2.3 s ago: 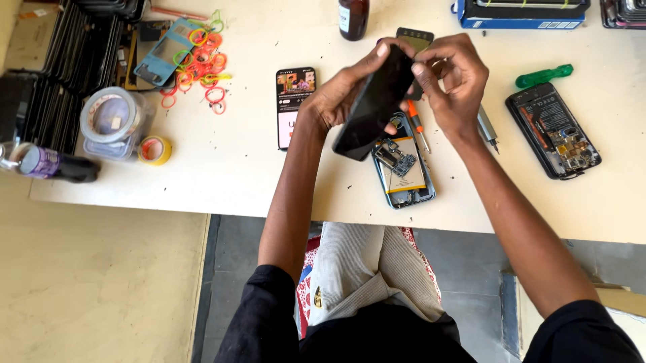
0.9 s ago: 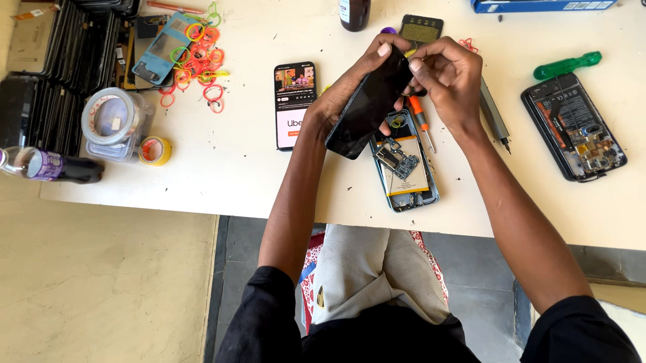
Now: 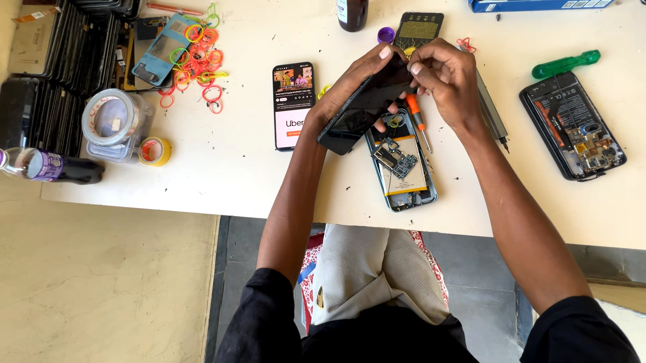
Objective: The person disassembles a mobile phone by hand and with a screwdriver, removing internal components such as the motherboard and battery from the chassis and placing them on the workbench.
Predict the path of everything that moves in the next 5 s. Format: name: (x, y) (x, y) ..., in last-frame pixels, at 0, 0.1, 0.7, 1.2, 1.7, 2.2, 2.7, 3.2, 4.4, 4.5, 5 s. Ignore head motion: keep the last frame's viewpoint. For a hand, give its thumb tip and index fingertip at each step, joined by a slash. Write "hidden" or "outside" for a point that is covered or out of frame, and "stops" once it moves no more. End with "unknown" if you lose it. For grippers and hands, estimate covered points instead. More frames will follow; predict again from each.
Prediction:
phone display panel with orange flex cable: (365, 102) (365, 102) (366, 105) (367, 106) (364, 101) (365, 105) (364, 89) (371, 71) hidden hidden hidden
black and silver phone midframe: (363, 100) (363, 100) (363, 103) (364, 104) (361, 100) (362, 103) (364, 89) (371, 71) (362, 67) stops
orange-handled screwdriver: (418, 118) (418, 118) (418, 118) (418, 118) (418, 118) (418, 118) (418, 118) (425, 117) (414, 68) (411, 71) (412, 77)
left hand: (388, 53)/(405, 53) (388, 53)/(404, 52) (394, 57)/(405, 65) (399, 59)/(407, 68) (382, 50)/(400, 55) (384, 60)/(403, 55) (358, 32)/(398, 36) (341, 31)/(363, 26) (332, 29)/(379, 24) (333, 31)/(377, 24) (338, 34)/(376, 26)
right hand: (413, 66)/(412, 68) (414, 67)/(412, 69) (420, 68)/(414, 72) (424, 73)/(416, 77) (406, 70)/(408, 58) (409, 72)/(413, 68) (422, 51)/(419, 46) (419, 95)/(426, 74) (398, 70)/(428, 60) (395, 76)/(426, 62) (393, 78)/(422, 73)

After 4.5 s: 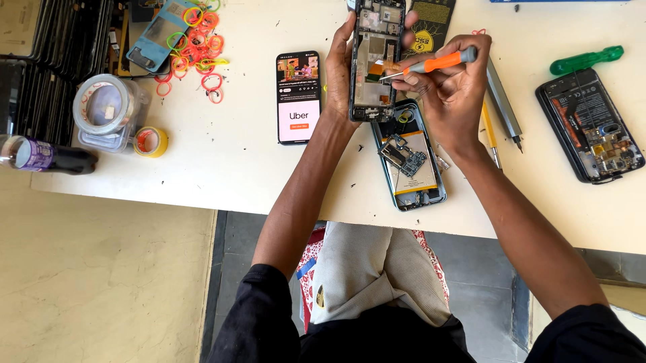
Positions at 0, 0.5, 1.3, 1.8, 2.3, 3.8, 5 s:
black and silver phone midframe: (376, 57) (378, 63) (378, 62) (381, 64) (375, 63) (386, 68) (384, 65)
orange-handled screwdriver: (431, 65) (431, 70) (428, 74) (432, 69) (432, 76) (441, 64) (441, 85)
left hand: (347, 18)/(395, 11) (352, 20)/(394, 13) (350, 21)/(400, 13) (359, 24)/(408, 22) (346, 16)/(398, 13) (388, 30)/(386, 13) (355, 21)/(405, 13)
right hand: (412, 69)/(448, 55) (410, 71)/(442, 67) (404, 76)/(437, 68) (406, 73)/(440, 63) (411, 79)/(446, 70) (423, 65)/(444, 53) (414, 84)/(433, 74)

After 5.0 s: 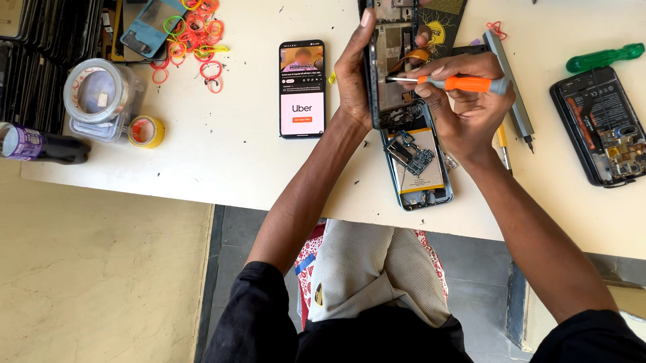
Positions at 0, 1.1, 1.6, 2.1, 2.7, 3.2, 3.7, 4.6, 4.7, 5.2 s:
black and silver phone midframe: (392, 61) (399, 66) (398, 66) (404, 76) (401, 76) (420, 61) (446, 33) (483, 8) (459, 33) (443, 51)
orange-handled screwdriver: (452, 83) (454, 69) (453, 52) hidden hidden hidden hidden hidden hidden hidden
left hand: (363, 14)/(415, 7) (391, 31)/(402, 33) (377, 24)/(415, 15) (377, 27)/(424, 26) (372, 35)/outside (356, 28)/outside (342, 24)/outside (353, 17)/(416, 7) (363, 19)/(424, 13) (350, 11)/(419, 2)
right hand: (423, 81)/(443, 71) (420, 77)/(444, 69) (434, 66)/(440, 56) (425, 81)/(439, 72) (406, 86)/(416, 51) (416, 88)/(423, 35) (482, 41)/(441, 31) (512, 28)/(455, 15) (480, 41)/(448, 28) (434, 79)/(440, 49)

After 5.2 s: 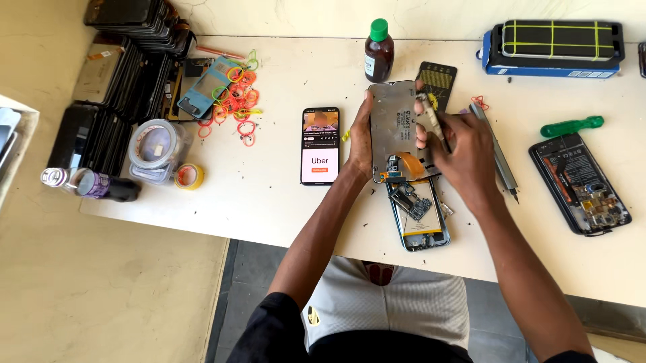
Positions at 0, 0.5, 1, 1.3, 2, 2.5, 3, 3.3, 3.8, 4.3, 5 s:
phone display panel with orange flex cable: (400, 131) (401, 133) (406, 135) (411, 140) (418, 142) (415, 143) (405, 141) (426, 125) (410, 96) (418, 118) (416, 117)
black and silver phone midframe: (435, 123) (435, 153) stops
left hand: (364, 87)/(419, 82) (381, 95)/(421, 90) (377, 97)/(414, 99) (395, 101)/(417, 104) (405, 101)/(431, 110) (402, 101)/(429, 109) (385, 97)/(408, 108) (414, 112)/(423, 115) (414, 117)/(409, 92) (436, 150)/(433, 93) (433, 148)/(430, 93)
right hand: (432, 138)/(437, 115) (402, 138)/(423, 118) (403, 139)/(443, 84) (413, 124)/(427, 97) (435, 114)/(441, 123) (446, 109)/(440, 108) (426, 122)/(425, 120) (454, 105)/(451, 107) (462, 104)/(455, 96) (481, 96)/(464, 100) (479, 97)/(463, 99)

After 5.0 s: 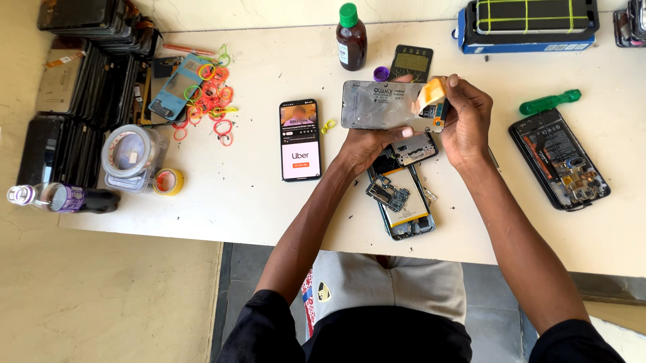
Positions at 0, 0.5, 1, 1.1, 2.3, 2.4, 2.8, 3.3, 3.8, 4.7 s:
phone display panel with orange flex cable: (394, 106) (393, 104) (394, 84) (403, 80) (408, 56) stops
black and silver phone midframe: (411, 144) (411, 144) (411, 144) (411, 144) (401, 126) (402, 125) (396, 125) (408, 116) (420, 129) (422, 130)
left hand: (412, 136)/(405, 80) (411, 132)/(401, 77) (378, 95)/(379, 82) (369, 89)/(373, 78) (374, 105)/(364, 86) (375, 105)/(366, 85) (371, 94)/(370, 77) (400, 111)/(397, 80) (419, 129)/(416, 89) (420, 131)/(415, 89)
right hand: (454, 80)/(439, 83) (454, 80)/(438, 83) (424, 109)/(413, 95) (427, 104)/(416, 92) (414, 115)/(416, 91) (414, 115)/(419, 87) (413, 118)/(415, 88) (425, 99)/(441, 75) (412, 102)/(422, 88) (413, 102)/(420, 100)

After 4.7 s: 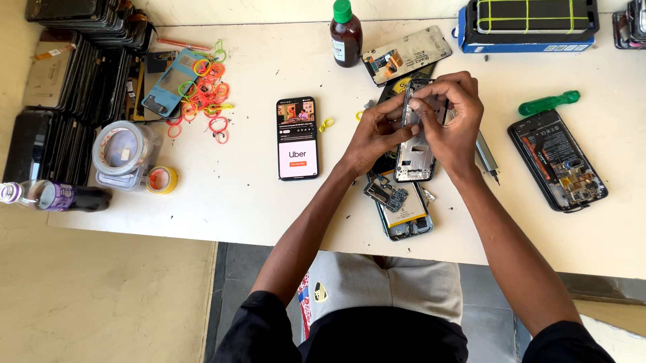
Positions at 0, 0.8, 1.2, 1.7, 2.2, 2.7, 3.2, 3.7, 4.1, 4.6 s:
black and silver phone midframe: (420, 130) (420, 129) (419, 129) (416, 128) (399, 116) (396, 116) (396, 118) (386, 112) stops
thin translucent adhesive strip: (409, 105) (408, 105) (409, 104) (408, 104) (394, 109) (395, 111) (395, 114) (458, 76) (506, 56) hidden
left hand: (417, 131)/(413, 88) (413, 131)/(412, 88) (416, 134)/(415, 86) (406, 115)/(412, 87) (374, 91)/(394, 78) (370, 88)/(395, 75) (370, 88)/(397, 77) (358, 85)/(403, 87) (356, 83)/(406, 81) (361, 83)/(407, 76)
right hand: (411, 101)/(418, 98) (410, 102)/(416, 98) (413, 98)/(419, 84) (413, 98)/(417, 93) (409, 106)/(412, 102) (409, 106)/(413, 108) (410, 107)/(417, 108) (461, 80)/(464, 77) (506, 78)/(526, 58) (508, 73)/(522, 64)

